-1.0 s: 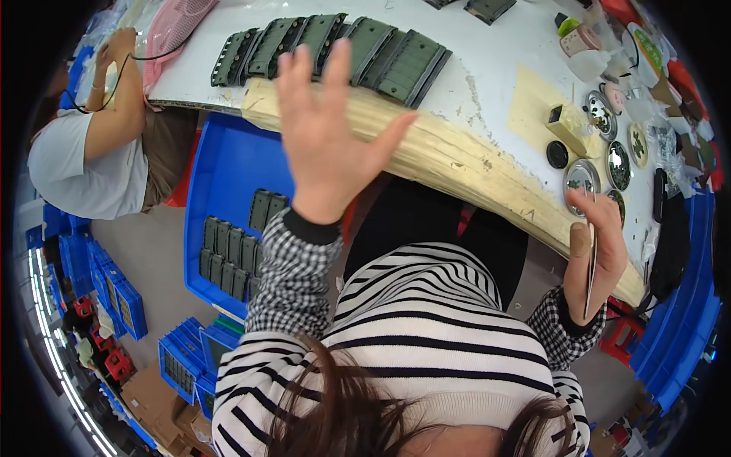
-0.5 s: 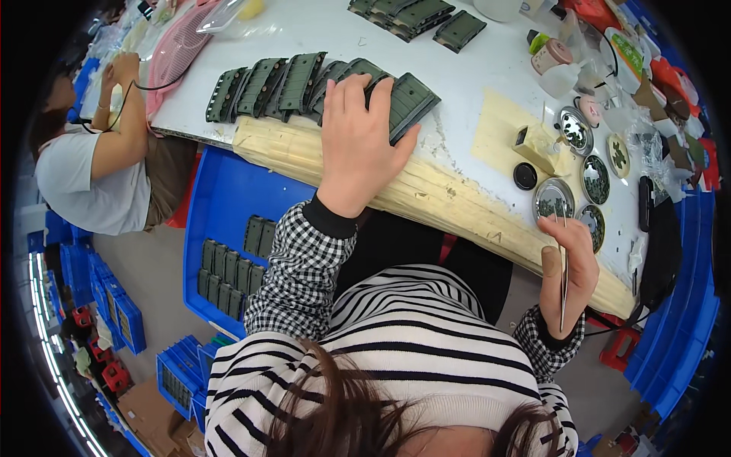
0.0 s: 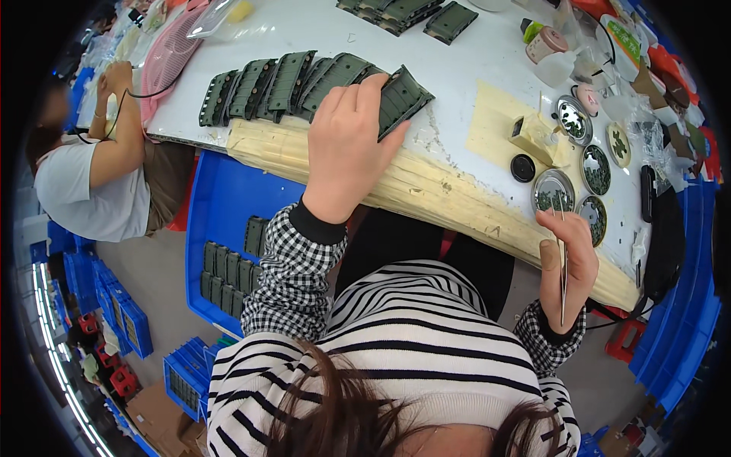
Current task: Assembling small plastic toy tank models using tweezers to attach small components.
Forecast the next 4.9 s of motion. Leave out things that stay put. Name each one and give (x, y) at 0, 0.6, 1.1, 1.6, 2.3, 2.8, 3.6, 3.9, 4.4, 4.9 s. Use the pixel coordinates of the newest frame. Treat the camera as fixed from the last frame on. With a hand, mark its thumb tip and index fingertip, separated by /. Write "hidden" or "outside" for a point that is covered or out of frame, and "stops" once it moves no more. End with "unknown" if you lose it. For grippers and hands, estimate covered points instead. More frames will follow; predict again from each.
metal tweezers: (562, 265) (562, 268) (563, 269) (566, 276) (527, 273) (519, 275) (511, 267) (521, 277) hidden hidden
stack of green toy tank hulls: (399, 101) (365, 67) (349, 68) (284, 77) (238, 222) (227, 213) (219, 219) (212, 223) stops
stack of green toy tank hulls: (289, 81) (289, 81) (289, 81) (289, 81) (289, 81) (289, 81) (289, 81) (299, 69) (321, 55) (397, 96)
left hand: (403, 126)/(385, 85) (381, 85)/(348, 43) (359, 85)/(328, 54) (303, 96)/(268, 57) (244, 230)/(226, 217) (234, 221)/(220, 210) (214, 169)/(195, 163) (315, 74)/(291, 61) (331, 70)/(316, 50) (401, 110)/(394, 74)
right hand: (539, 240)/(544, 218) (539, 244)/(544, 222) (540, 246)/(544, 223) (546, 250)/(548, 227) (501, 250)/(503, 222) (489, 253)/(496, 224) (475, 252)/(485, 225) (488, 262)/(499, 234) unknown

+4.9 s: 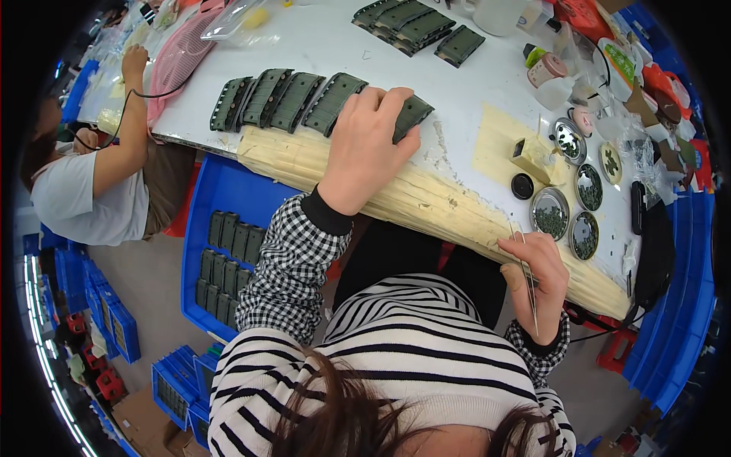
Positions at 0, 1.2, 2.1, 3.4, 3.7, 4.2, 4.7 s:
metal tweezers: hidden (527, 280) (525, 285) (503, 287) (501, 286) (501, 283) (506, 285)
stack of green toy tank hulls: (408, 115) (287, 73) (210, 202) (277, 202) (274, 198) (264, 201) (264, 201)
left hand: (410, 128)/(405, 94) (303, 88)/(272, 48) (230, 215)/(193, 161) (289, 208)/(270, 188) (286, 201)/(266, 187) (257, 185)/(250, 187) (233, 97)/(218, 85)

